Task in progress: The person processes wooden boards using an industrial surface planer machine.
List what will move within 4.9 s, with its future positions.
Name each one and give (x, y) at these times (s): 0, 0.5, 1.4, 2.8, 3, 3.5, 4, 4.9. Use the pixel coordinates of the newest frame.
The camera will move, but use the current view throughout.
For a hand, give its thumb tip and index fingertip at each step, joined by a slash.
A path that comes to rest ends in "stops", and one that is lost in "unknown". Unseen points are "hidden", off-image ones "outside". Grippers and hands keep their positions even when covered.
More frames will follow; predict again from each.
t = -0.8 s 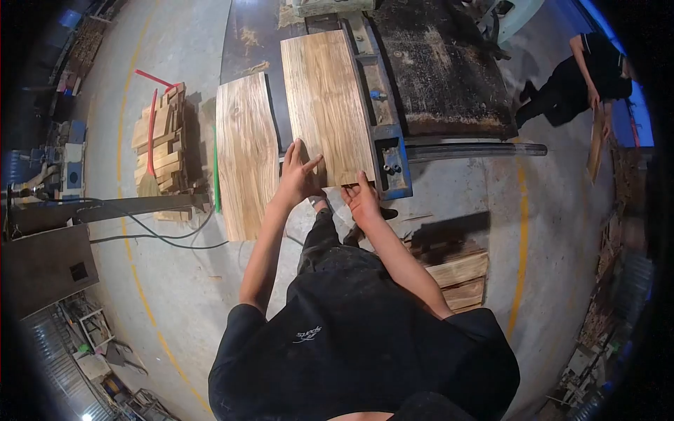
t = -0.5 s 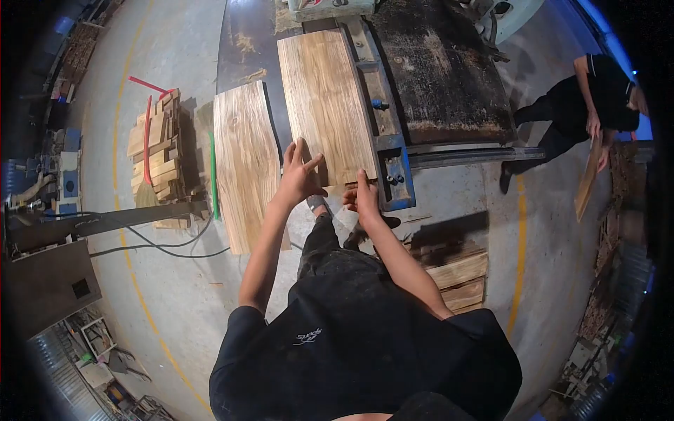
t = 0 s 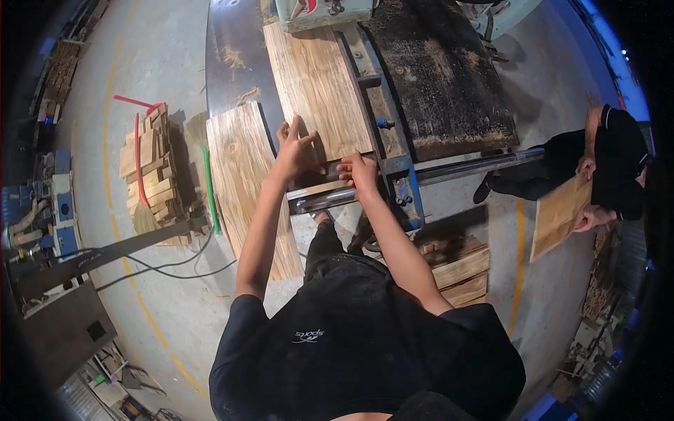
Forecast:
wide pale wooden board: (319, 93) (312, 49) (305, 41) (281, 22) (281, 22) hidden hidden hidden
wide wooden board with knot and wavy edge: (246, 184) (246, 184) (244, 194) (290, 176) (307, 176) (326, 178) (323, 175) (340, 160)
left hand: (319, 174)/(316, 133) (311, 129)/(307, 97) (223, 227)/(205, 217) (305, 266)/(284, 223) (329, 285)/(298, 232) (332, 270)/(295, 230) (329, 265)/(292, 228) (339, 240)/(312, 205)
right hand: (355, 150)/(344, 162) (343, 110)/(331, 121) (324, 60)/(326, 58) (331, 217)/(314, 216) (338, 232)/(329, 212) (352, 231)/(369, 198) (351, 225)/(367, 196) (372, 220)/(366, 221)

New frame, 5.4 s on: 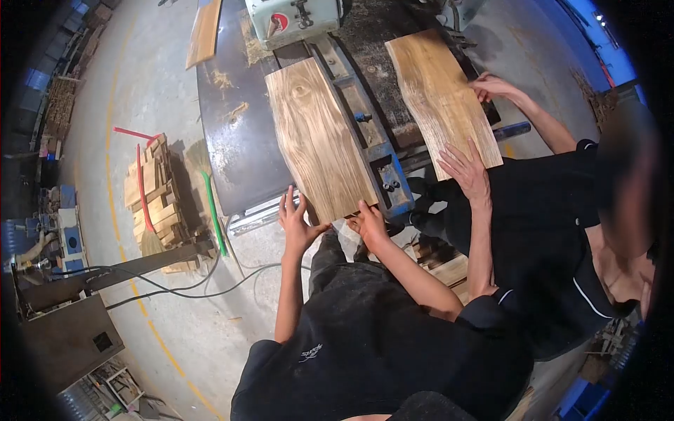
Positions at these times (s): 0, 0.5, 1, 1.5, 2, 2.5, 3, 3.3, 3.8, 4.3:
wide wooden board with knot and wavy edge: (318, 142) (323, 135) (292, 99) (261, 63) (279, 41) (257, 50) (255, 64) (255, 64) hidden hidden
narrow wooden board with one golden face: (204, 32) (204, 32) (204, 32) (204, 32) (204, 32) (172, 36) (222, 136) (267, 166) (301, 192) (334, 168)
left hand: (329, 226)/(300, 193) (325, 221)/(300, 188) (314, 195)/(289, 162) (296, 148)/(273, 119) (254, 98)/(240, 86) (222, 99)/(208, 100) (237, 198)/(235, 186) (286, 224)/(268, 209) (307, 229)/(284, 213) (332, 232)/(316, 195)
right hand: (362, 201)/(356, 204) (358, 197)/(351, 209) (345, 170)/(339, 188) (327, 127)/(321, 144) (314, 95)/(308, 109) (301, 76)/(296, 87) (301, 165)/(297, 166) (324, 228)/(325, 204) (344, 230)/(343, 209) (352, 203)/(350, 199)

